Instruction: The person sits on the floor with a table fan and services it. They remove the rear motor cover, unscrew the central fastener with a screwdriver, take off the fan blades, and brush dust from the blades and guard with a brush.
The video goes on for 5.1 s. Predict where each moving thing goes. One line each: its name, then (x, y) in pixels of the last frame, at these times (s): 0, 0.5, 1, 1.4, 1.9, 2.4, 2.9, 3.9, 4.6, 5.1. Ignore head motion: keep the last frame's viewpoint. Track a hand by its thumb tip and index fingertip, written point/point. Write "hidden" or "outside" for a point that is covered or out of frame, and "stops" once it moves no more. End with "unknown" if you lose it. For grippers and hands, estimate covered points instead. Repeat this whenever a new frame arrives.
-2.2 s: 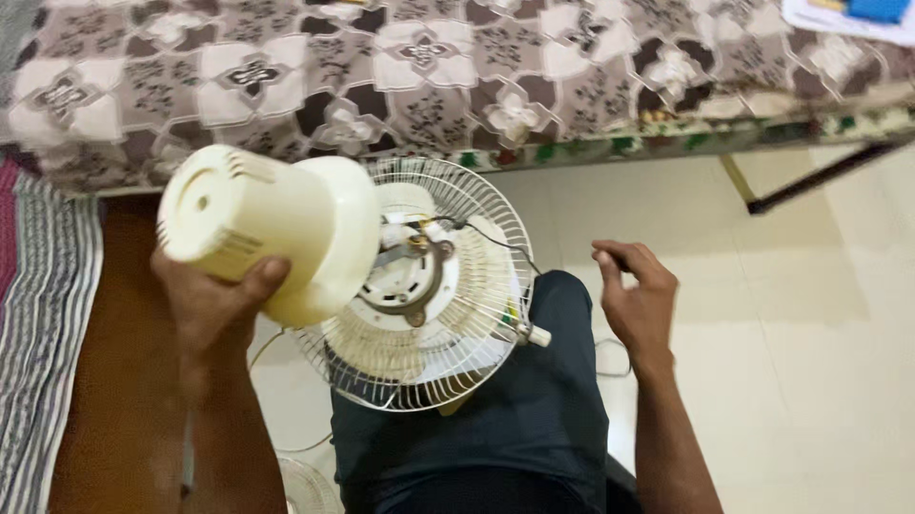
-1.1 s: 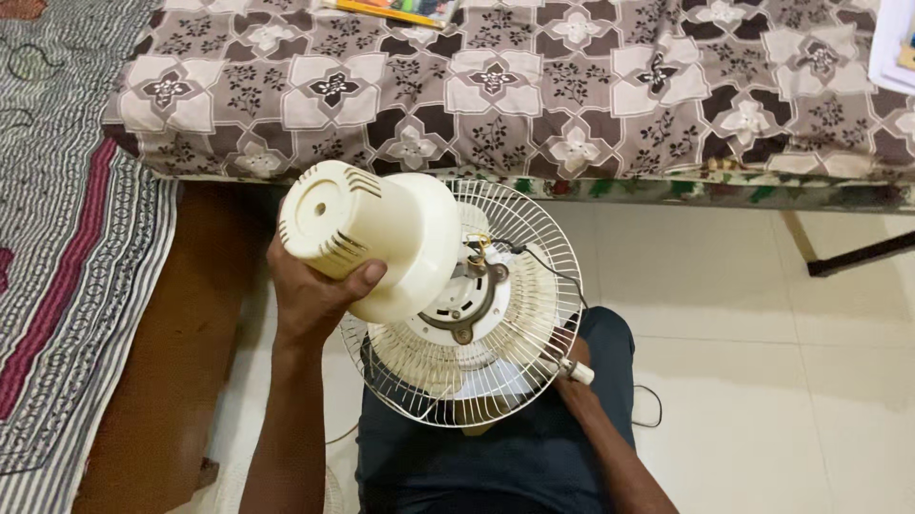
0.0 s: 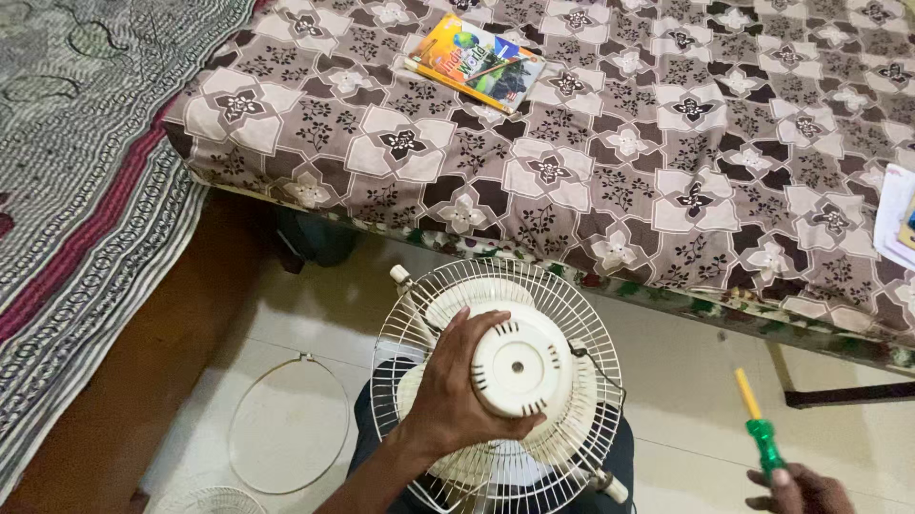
green-handled screwdriver with yellow shaft: (759, 428) (792, 399) (641, 298) (570, 306) (531, 309) (532, 329) (565, 343) (476, 305) (475, 355) (527, 352)
small metal screw: (721, 336) (643, 379) (548, 372) (533, 368) (530, 366) stops
right hand: (761, 455)/(760, 462) outside/(877, 386) (775, 316)/(675, 281) (666, 324)/(605, 284) (591, 307)/(570, 263) (618, 308)/(548, 286) (683, 339)/(592, 298) (533, 272)/(516, 245) (562, 331)/(557, 263) (524, 330)/(569, 254)

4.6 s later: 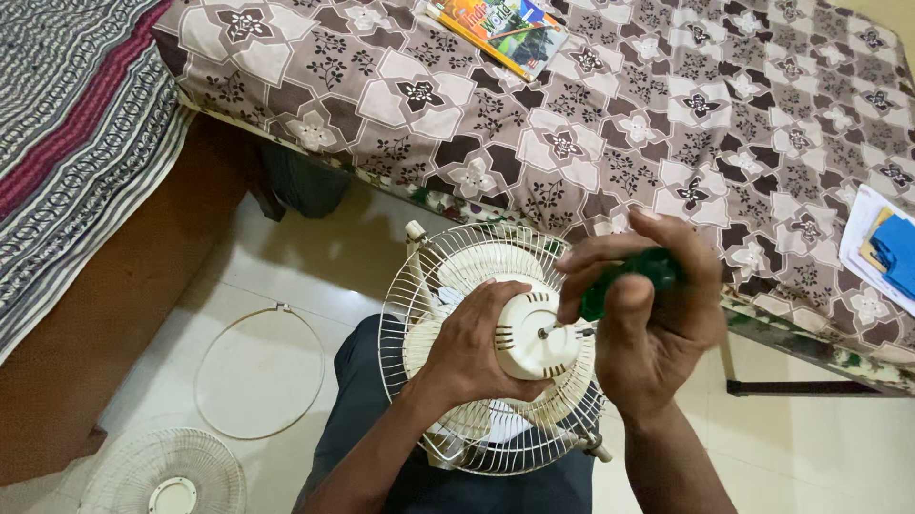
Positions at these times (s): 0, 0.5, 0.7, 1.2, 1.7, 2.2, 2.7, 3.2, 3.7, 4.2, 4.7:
cream plastic fan motor cover: (530, 331) (528, 331) (523, 331) (512, 346) stops
green-handled screwdriver with yellow shaft: (608, 293) (613, 287) (626, 289) (576, 303) (578, 294) (546, 298) (560, 286) (559, 303) (578, 297) (581, 289) (585, 280)
left hand: (546, 389)/(525, 288) (544, 384)/(523, 285) (538, 388)/(520, 286) (544, 326)/(552, 292) (536, 315)/(550, 300) (517, 313)/(535, 310) (527, 321)/(537, 313) (518, 326)/(543, 318) (537, 319)/(548, 311) (533, 318)/(553, 307) (544, 320)/(549, 301)
right hand: (636, 289)/(631, 224) (580, 288)/(635, 219) (593, 288)/(635, 219) (591, 311)/(596, 264) (607, 315)/(627, 242) (562, 314)/(563, 277) (527, 318)/(546, 276) (557, 320)/(581, 273) (559, 299)/(601, 250) (598, 320)/(628, 274) (584, 304)/(625, 249)

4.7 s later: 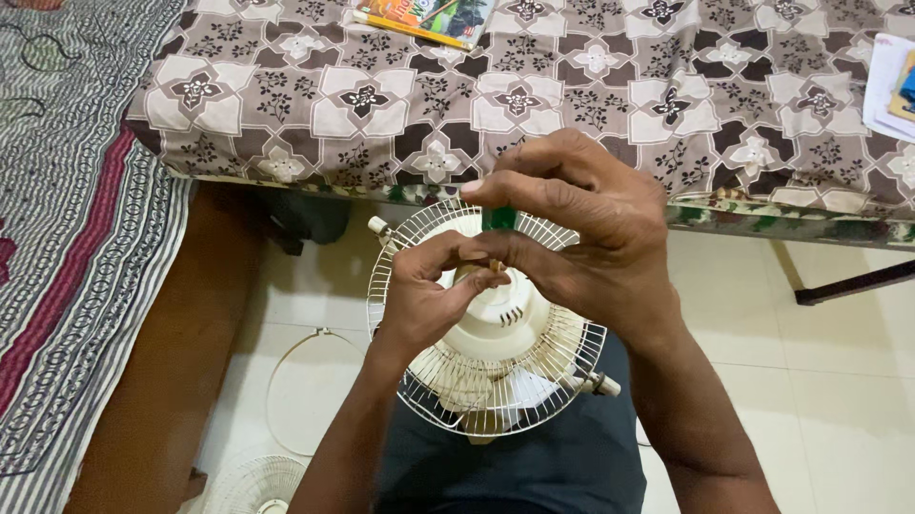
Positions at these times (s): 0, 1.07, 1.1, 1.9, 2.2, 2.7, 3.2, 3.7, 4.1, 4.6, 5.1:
green-handled screwdriver with yellow shaft: (497, 226) (504, 228) (503, 231) (491, 253) (500, 229) (483, 235) (480, 233) (481, 223) (487, 234) (544, 211) (533, 258)
small metal screw: hidden hidden hidden hidden hidden (498, 283) (498, 280) (499, 278) (490, 276) (479, 273) (469, 274)
left hand: (496, 276)/(495, 256) (495, 274)/(502, 261) (495, 272)/(502, 260) (472, 280)/(492, 276) (496, 283)/(500, 254) (479, 276)/(497, 259) (468, 277)/(488, 273) (489, 272)/(496, 263) (489, 293)/(490, 250) (527, 334)/(478, 252) (531, 337)/(467, 261)
right hand: (466, 247)/(470, 184) (486, 235)/(491, 178) (491, 229)/(490, 175) (475, 259)/(476, 215) (480, 241)/(493, 192) (482, 243)/(480, 188) (459, 255)/(459, 187) (479, 244)/(462, 172) (471, 246)/(468, 190) (539, 223)/(533, 194) (556, 279)/(540, 261)

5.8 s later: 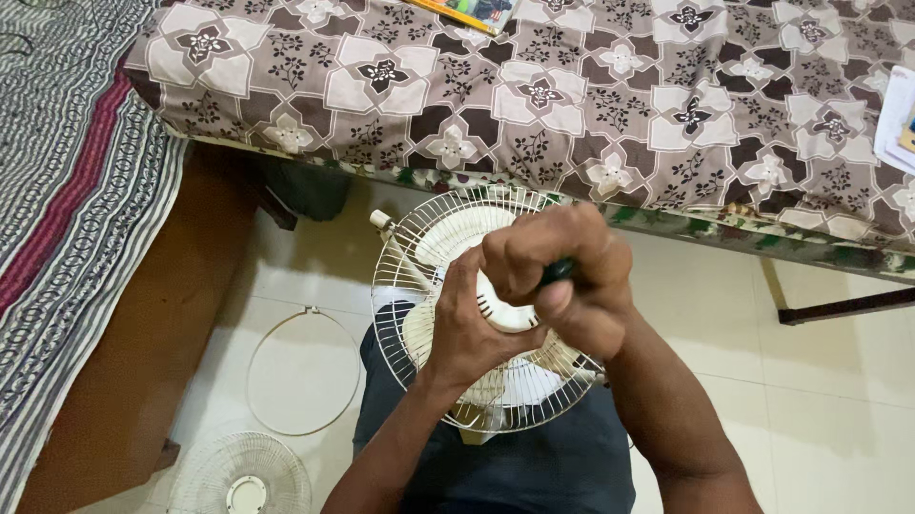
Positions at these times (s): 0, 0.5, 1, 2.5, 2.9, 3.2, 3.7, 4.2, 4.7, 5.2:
cream plastic fan motor cover: (503, 297) (511, 290) (514, 308) (514, 308) (512, 295) (512, 290) (510, 291) (390, 292) (497, 277) (511, 291)
green-handled screwdriver with yellow shaft: (553, 273) (577, 208) (565, 194) (562, 219) (621, 231) (677, 239) (715, 237) (764, 232) (774, 236) (693, 263)
small metal screw: (521, 275) (521, 279) hidden hidden (543, 280) (534, 281) (536, 277) (541, 270) (553, 265) (515, 287)
left hand: (550, 330)/(491, 245) (551, 329)/(497, 239) (529, 274)/(539, 260) (516, 276)/(525, 261) (525, 354)/(503, 234) (536, 340)/(493, 237) (531, 337)/(487, 238) (416, 328)/(326, 242) (528, 327)/(462, 231) (550, 343)/(482, 256)
right hand: (549, 283)/(514, 263) (597, 224)/(566, 199) (584, 202)/(557, 166) (535, 236)/(577, 173) (609, 245)/(609, 189) (728, 233)/(731, 178) (835, 227)/(819, 190) (904, 230)/(902, 167) outside/(909, 195) (782, 267)/(781, 221)

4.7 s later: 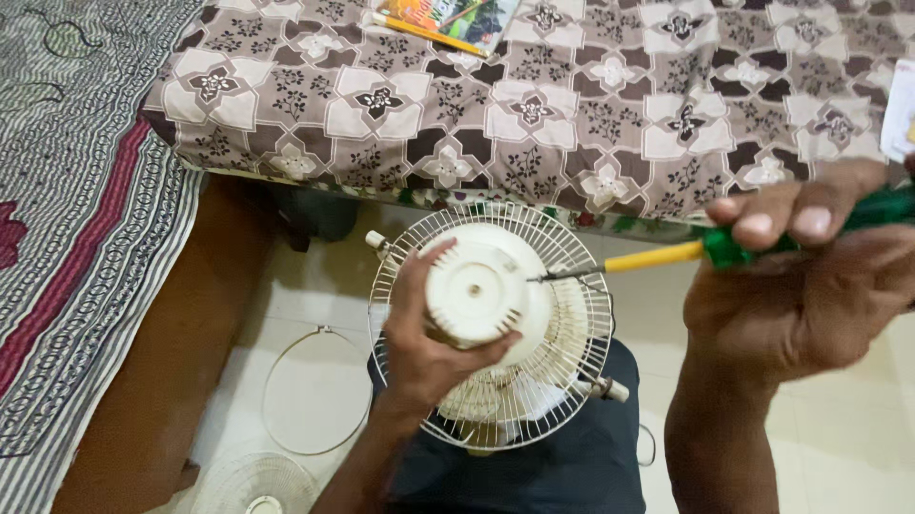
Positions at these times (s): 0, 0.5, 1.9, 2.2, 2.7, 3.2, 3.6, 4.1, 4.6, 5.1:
cream plastic fan motor cover: (482, 293) (499, 305) (497, 297) (501, 295) (496, 308) (495, 307) (488, 310) (494, 310) (495, 325) (496, 327)
green-handled screwdriver with yellow shaft: (743, 244) (665, 274) (559, 258) (548, 240) (508, 236) (559, 257) (506, 258) (578, 243) (544, 270) (522, 248)
small metal screw: (533, 280) (497, 303) (482, 276) (495, 285) (494, 297) (506, 307) (504, 309) (502, 311) hidden hidden
left hand: (515, 341)/(447, 250) (542, 356)/(469, 273) (537, 348)/(477, 259) (535, 344)/(481, 256) (520, 338)/(477, 250) (513, 341)/(486, 248) (507, 336)/(481, 255) (510, 347)/(478, 258) (494, 305)/(502, 280) (491, 293)/(506, 280)
right hand: (898, 247)/(869, 200) (748, 275)/(746, 230) (559, 273)/(567, 206) (539, 263)/(548, 196) (486, 260)/(483, 193) (614, 259)/(535, 275) (539, 257)/(481, 273) (654, 224)/(568, 244) (605, 287)/(523, 299) (582, 251)/(505, 271)

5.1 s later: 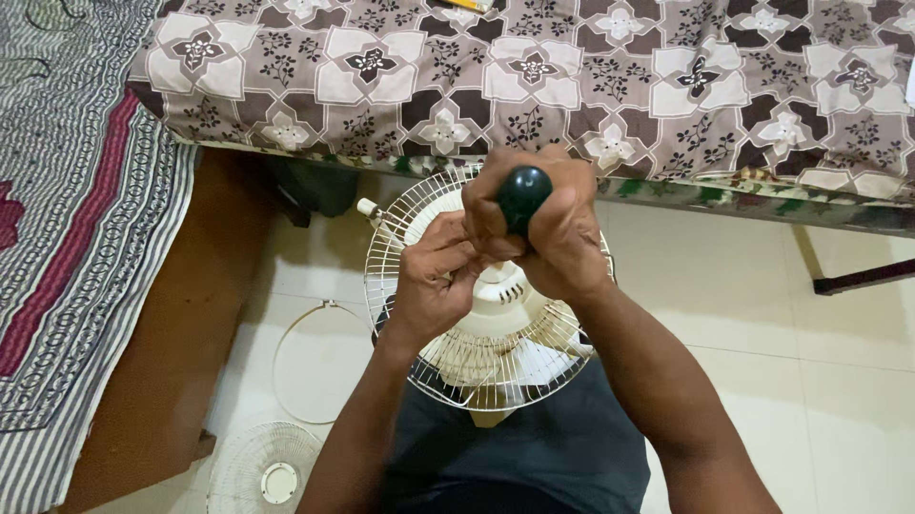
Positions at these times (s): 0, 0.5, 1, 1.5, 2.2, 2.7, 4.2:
green-handled screwdriver with yellow shaft: (518, 207) (489, 193) (476, 200) (484, 205) (477, 236) (492, 215) (665, 236)
left hand: (488, 258)/(503, 244) (489, 258)/(497, 242) (484, 256)/(496, 243) (481, 259)/(493, 246) (475, 266)/(487, 231) (479, 260)/(492, 243) (518, 319)/(506, 283)
right hand: (575, 199)/(497, 229) (488, 235)/(453, 164) (460, 235)/(437, 178) (451, 215)/(443, 163) (445, 254)/(434, 211) (472, 207)/(462, 163) (814, 211)/(785, 183)

